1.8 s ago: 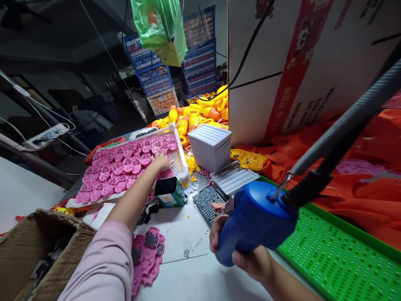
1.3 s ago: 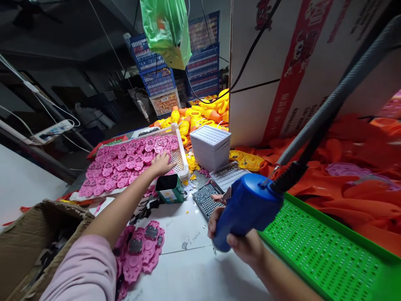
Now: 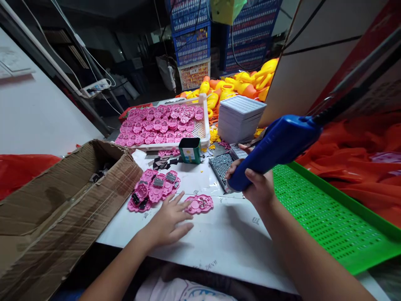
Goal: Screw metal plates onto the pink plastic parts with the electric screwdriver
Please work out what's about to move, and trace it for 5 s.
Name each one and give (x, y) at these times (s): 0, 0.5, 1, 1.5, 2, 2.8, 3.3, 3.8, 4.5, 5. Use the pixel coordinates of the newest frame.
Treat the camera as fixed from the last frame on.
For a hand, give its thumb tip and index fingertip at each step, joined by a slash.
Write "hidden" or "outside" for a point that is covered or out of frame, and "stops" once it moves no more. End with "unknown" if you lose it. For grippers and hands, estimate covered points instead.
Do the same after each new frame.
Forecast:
blue electric screwdriver: (274, 150) (283, 145) (289, 139) (293, 137) (277, 142) (257, 156) (253, 157) (245, 161) (244, 161) (257, 156)
pink plastic toy shell: (199, 204) (199, 204) (199, 204) (199, 204) (203, 201) (205, 202) stops
small black rectangular plate: hidden hidden (180, 159) (205, 197) stops
left hand: (187, 219)/(190, 217) (177, 161)/(176, 156) (178, 158)/(184, 160) (204, 196)/(209, 192) (210, 205)/(202, 197) (206, 205)/(204, 202) (206, 203)/(205, 202) (206, 205)/(205, 204) (207, 204)/(206, 205) (207, 204)/(207, 207)
right hand: (244, 170)/(240, 162) (250, 165)/(244, 165) (252, 164)/(245, 158) (250, 165)/(243, 154) (248, 165)/(246, 143) (246, 166)/(242, 144) (247, 167)/(242, 145) (244, 167)/(239, 145) (244, 167)/(238, 145) (256, 161)/(251, 140)

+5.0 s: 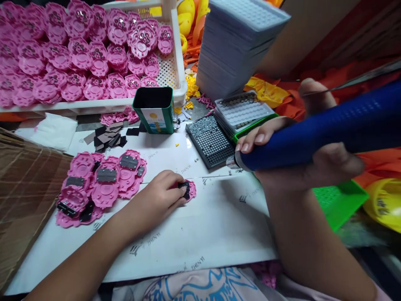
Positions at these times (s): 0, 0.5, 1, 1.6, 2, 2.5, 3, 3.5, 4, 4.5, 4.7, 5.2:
blue electric screwdriver: (323, 132) outside (374, 48) (335, 71) (330, 103) (273, 146) (264, 143) (255, 146) (251, 153) (290, 137) (339, 129) (361, 78)
pink plastic toy shell: (185, 191) (203, 184) (203, 176) (201, 175) (201, 176) (199, 175) (200, 175) (199, 175) (198, 176) (197, 179) (197, 184) (192, 195)
small black rectangular plate: (184, 190) (200, 180) (203, 180) (203, 180) (203, 180) (202, 180) (203, 180) (203, 180) (203, 180) (202, 180) (203, 186) (203, 188)
left hand: (186, 197)/(186, 199) (202, 188)/(203, 191) (203, 186)/(205, 188) (203, 185)/(206, 187) (203, 186)/(205, 188) (205, 186)/(205, 188) (205, 186)/(205, 188) (207, 186)/(205, 188) (206, 185)/(204, 189) (205, 187)/(203, 190) (203, 192)/(203, 193) (202, 190)/(206, 183)
right hand: (325, 147)/(304, 87) (306, 88)/(298, 74) (285, 94)/(272, 108) (283, 95)/(271, 106) (336, 92)/(324, 73) (309, 156)/(281, 115) (282, 160)/(266, 128) (272, 161)/(260, 112) (260, 167)/(239, 148) (258, 168)/(243, 143) (308, 148)/(285, 116) (295, 102)/(281, 101)

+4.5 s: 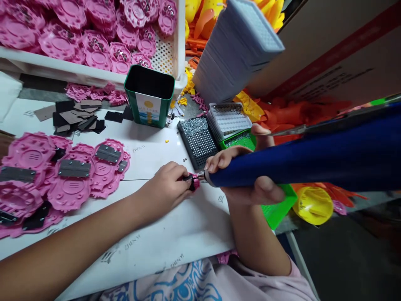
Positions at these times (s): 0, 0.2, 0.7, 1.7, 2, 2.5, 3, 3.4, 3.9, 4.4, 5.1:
blue electric screwdriver: (304, 161) (337, 161) (336, 119) (317, 136) (312, 141) (268, 162) (260, 167) (257, 167) (309, 127) (301, 139) (289, 162)
pink plastic toy shell: (191, 182) (191, 186) (183, 198) (185, 200) (185, 196) (186, 195) (186, 196) (187, 195) (187, 198) (188, 195) (189, 185)
left hand: (193, 189)/(189, 191) (191, 193)/(188, 194) (187, 191)/(192, 184) (188, 192)/(190, 185) (188, 187)/(189, 179) (188, 187)/(188, 179) (188, 188)/(186, 182) (188, 187)/(184, 183) (192, 222)/(196, 176) (190, 217)/(195, 178) (192, 205)/(189, 178)
right hand: (267, 182)/(254, 157) (309, 171)/(293, 139) (286, 125)/(274, 121) unknown

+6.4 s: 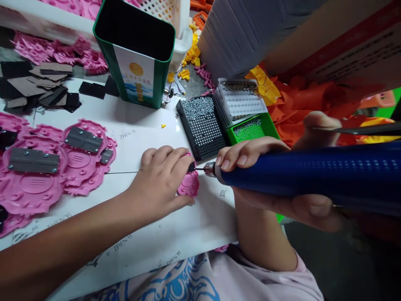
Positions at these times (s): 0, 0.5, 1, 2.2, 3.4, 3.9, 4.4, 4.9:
blue electric screwdriver: (310, 173) (374, 142) (362, 93) hidden (273, 170) (273, 183) hidden (372, 199)
pink plastic toy shell: (189, 178) (187, 179) (188, 180) (188, 179) (187, 179) (188, 179) (188, 179) (187, 191)
left hand: (191, 195)/(191, 162) (189, 195)/(193, 160) (189, 197)/(192, 162) (187, 192)/(192, 153) (187, 190)/(193, 155) (186, 191)/(191, 148) (187, 191)/(192, 147) (191, 207)/(200, 164)
right hand: (317, 207)/(329, 123) outside (330, 98)/(331, 58) unknown

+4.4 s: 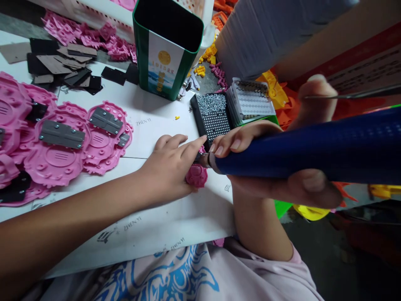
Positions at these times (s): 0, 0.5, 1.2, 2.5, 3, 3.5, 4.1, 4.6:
blue electric screwdriver: (307, 153) (381, 180) (301, 177) (365, 138) (358, 150) (392, 132) outside outside
pink plastic toy shell: (197, 170) (197, 178) (12, 263) hidden hidden outside stops
small black rectangular plate: hidden hidden (3, 242) hidden hidden outside stops
left hand: (194, 182)/(202, 139) (197, 196)/(210, 156) (41, 264)/outside outside outside unknown

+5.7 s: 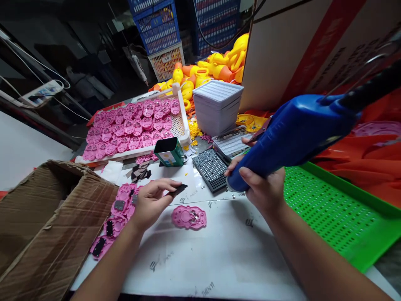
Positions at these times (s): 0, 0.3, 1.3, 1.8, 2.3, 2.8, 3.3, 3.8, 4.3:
blue electric screwdriver: (289, 140) (287, 135) (267, 145) (267, 150) (261, 156) (262, 154) (257, 158) (253, 159) (265, 155)
pink plastic toy shell: (189, 217) (189, 217) (193, 218) (194, 219) (194, 220) (199, 212) stops
small black rectangular plate: (178, 190) (184, 205) (193, 216) (197, 219) (198, 220) (201, 213) stops
left hand: (174, 192)/(173, 193) (183, 202)/(183, 201) (190, 221)/(195, 221) (196, 223)/(200, 224) (195, 224)/(199, 227) (200, 218)/(201, 217) stops
right hand: (236, 165)/(235, 168) (239, 166)/(237, 170) (240, 167)/(241, 157) (241, 167)/(242, 143) (241, 167)/(242, 141) (241, 166)/(244, 140) (241, 165)/(243, 141) (239, 164)/(243, 163) (248, 161)/(246, 150)

